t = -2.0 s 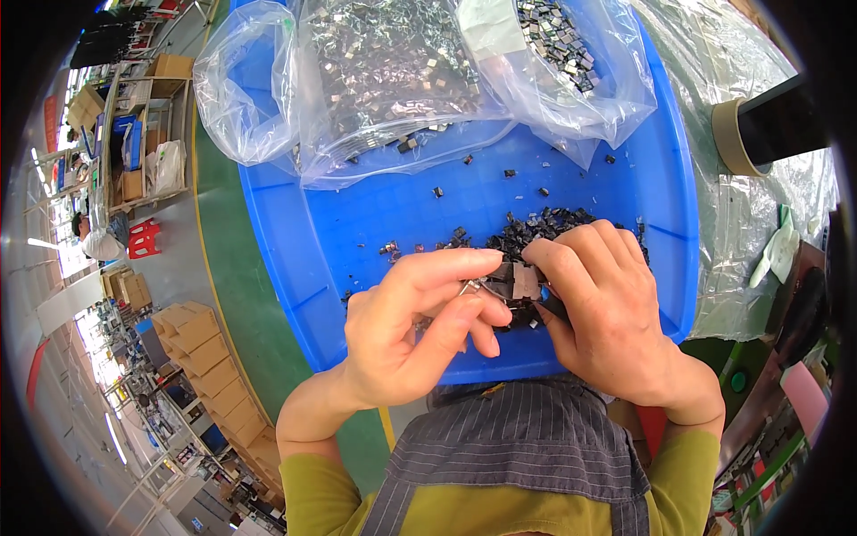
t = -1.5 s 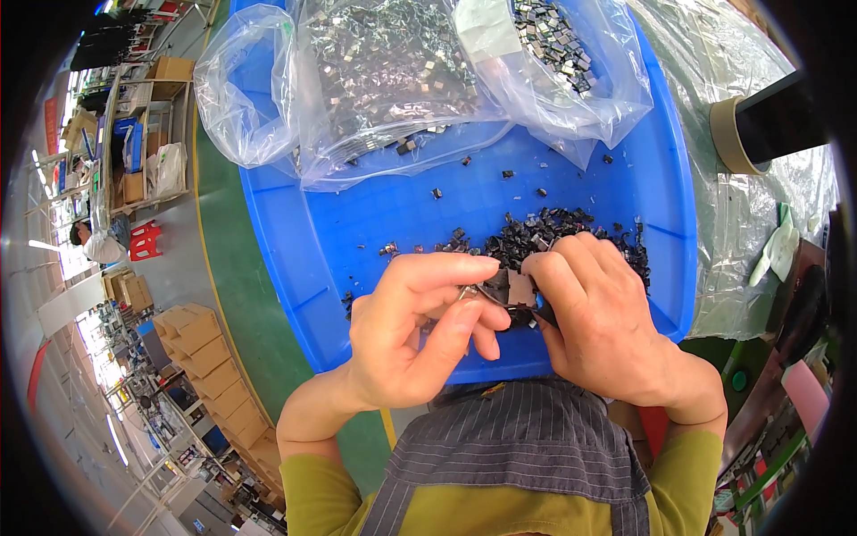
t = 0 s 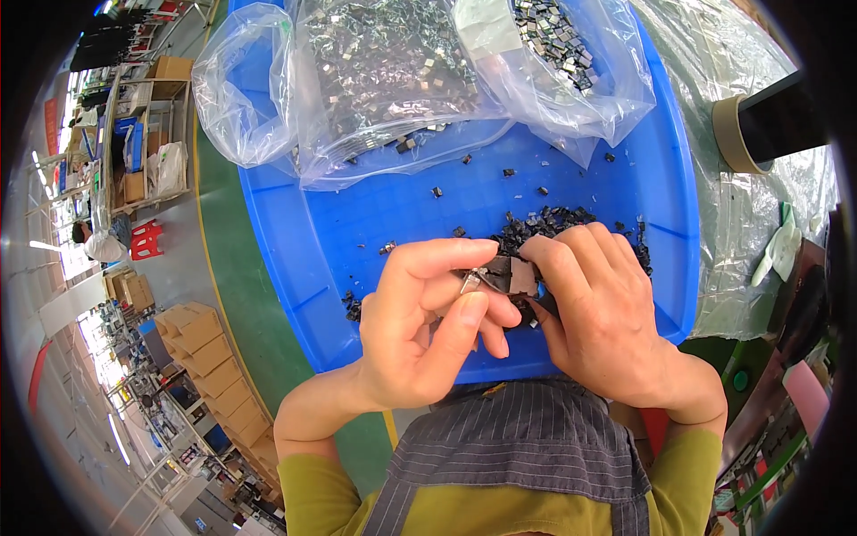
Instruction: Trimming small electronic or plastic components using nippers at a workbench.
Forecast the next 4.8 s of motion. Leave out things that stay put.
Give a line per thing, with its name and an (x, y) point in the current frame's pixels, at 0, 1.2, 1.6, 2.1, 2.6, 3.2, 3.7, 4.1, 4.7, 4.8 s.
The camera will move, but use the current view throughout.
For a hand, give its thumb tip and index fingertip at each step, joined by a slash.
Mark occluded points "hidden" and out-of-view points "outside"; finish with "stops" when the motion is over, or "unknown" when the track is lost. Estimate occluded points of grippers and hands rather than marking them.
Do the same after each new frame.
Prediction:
nippers with taped joint: (522, 277) (519, 283) (521, 287) (521, 276) (523, 289) (532, 302) (529, 285) stops
left hand: (473, 299)/(479, 235) (472, 304)/(471, 250) (465, 298)/(475, 245) (471, 299)/(473, 238) (469, 301)/(479, 248) (451, 298)/(491, 258) (472, 313)/(477, 250) (469, 309)/(476, 251) stops
right hand: (547, 299)/(535, 260) (548, 294)/(540, 272) (542, 310)/(531, 278) (552, 292)/(531, 240) (546, 305)/(540, 286) (528, 330)/(520, 298) (546, 304)/(524, 256) (555, 299)/(527, 248) (553, 304)/(526, 268) (550, 306)/(524, 267)

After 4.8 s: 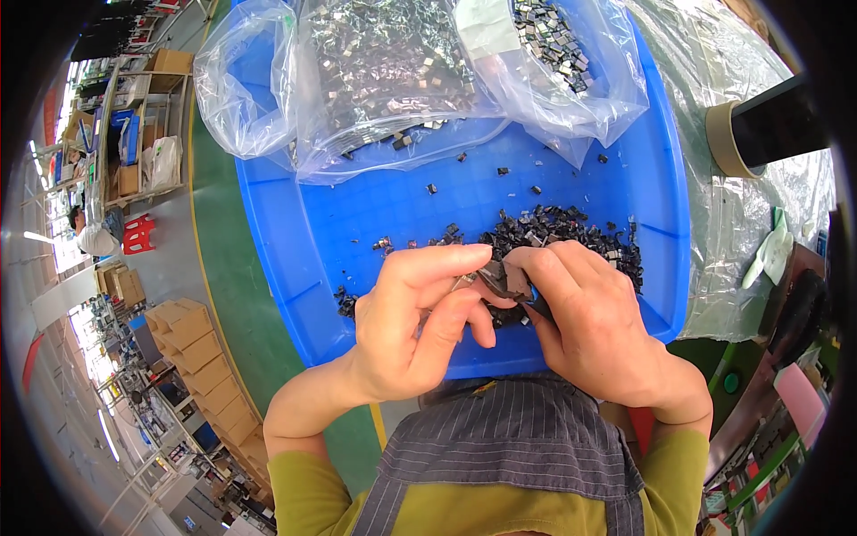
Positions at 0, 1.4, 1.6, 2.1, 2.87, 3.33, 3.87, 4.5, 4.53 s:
nippers with taped joint: (517, 281) (509, 278) (514, 277) (542, 255) (563, 244) (553, 252) (541, 262) (527, 272) (526, 275)
small metal connector: (463, 280) (454, 284) (464, 280) (499, 257) hidden hidden (458, 257) (445, 261) (446, 264)
left hand: (469, 300)/(473, 243) (459, 295)/(460, 241) (465, 289)/(468, 240) (491, 276)/(491, 227) (471, 248)/(494, 231) (507, 289)/(516, 261) (455, 266)/(476, 236) (423, 260)/(459, 221) (426, 265)/(460, 226)
right hand: (542, 303)/(517, 263) (545, 295)/(521, 248) (548, 297)/(528, 255) (547, 279)/(532, 233) (577, 258)/(557, 225) (567, 277)/(525, 232) (553, 278)/(536, 242) (562, 266)/(521, 211) (561, 269)/(521, 216)

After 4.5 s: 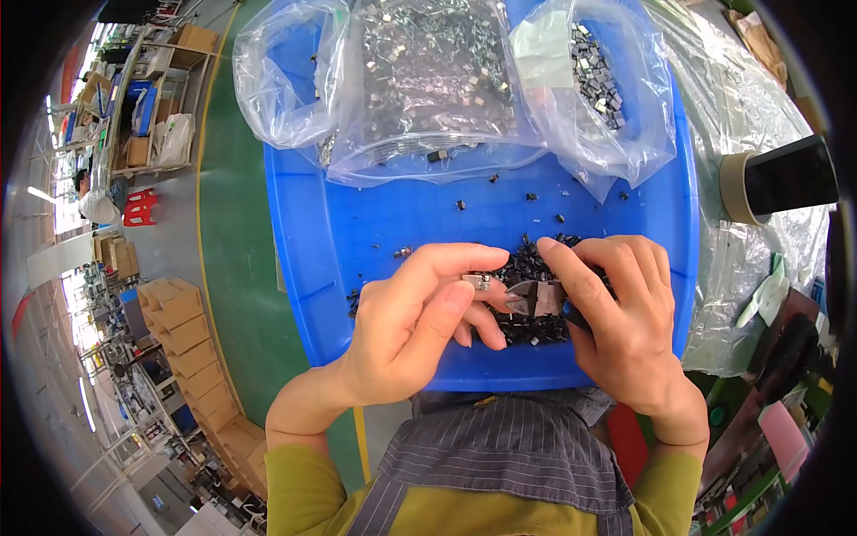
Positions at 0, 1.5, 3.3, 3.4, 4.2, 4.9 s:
small metal connector: (478, 281) (469, 267) (484, 290) stops
left hand: (460, 281)/(495, 246) (445, 270)/(472, 237) (474, 296)/(489, 258) stops

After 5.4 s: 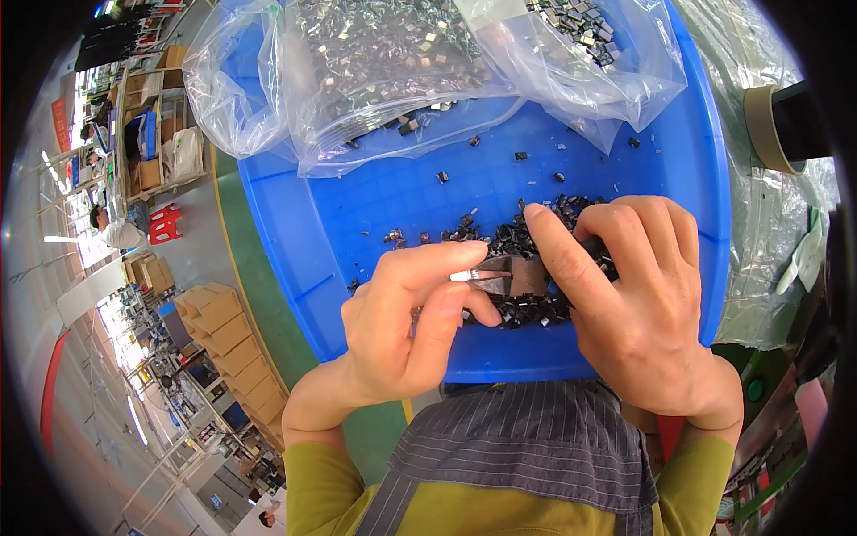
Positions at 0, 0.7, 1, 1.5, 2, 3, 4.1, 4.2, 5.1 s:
left hand: (445, 289)/(462, 239) (451, 288)/(469, 244) (449, 285)/(470, 245) (452, 285)/(472, 245) (451, 285)/(473, 249) (442, 281)/(467, 247) (451, 275)/(475, 242) (450, 275)/(472, 243) (438, 269)/(464, 239)
right hand: (595, 276)/(543, 212) (586, 272)/(544, 216) (584, 272)/(549, 222) (587, 270)/(549, 223) (586, 273)/(553, 227) (592, 278)/(556, 230) (582, 271)/(553, 226) stops

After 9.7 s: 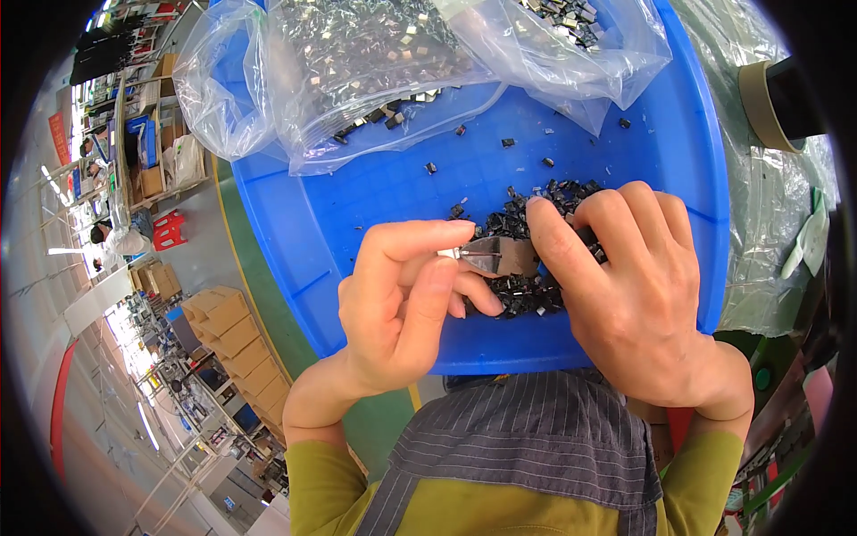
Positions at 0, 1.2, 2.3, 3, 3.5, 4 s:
nippers with taped joint: (516, 256) (517, 259) (526, 262) (531, 257) (533, 256) (525, 262)
small metal connector: (450, 252) (449, 256) (450, 265) (449, 257) (446, 257) (457, 268)
left hand: (439, 261)/(459, 223) (435, 263)/(458, 225) (435, 273)/(457, 231) (436, 265)/(445, 217) (451, 280)/(432, 227) (457, 278)/(443, 234)
right hand: (577, 253)/(544, 205) (582, 260)/(542, 207) (582, 273)/(541, 220) (592, 268)/(550, 213) (588, 269)/(543, 208) (576, 265)/(540, 213)

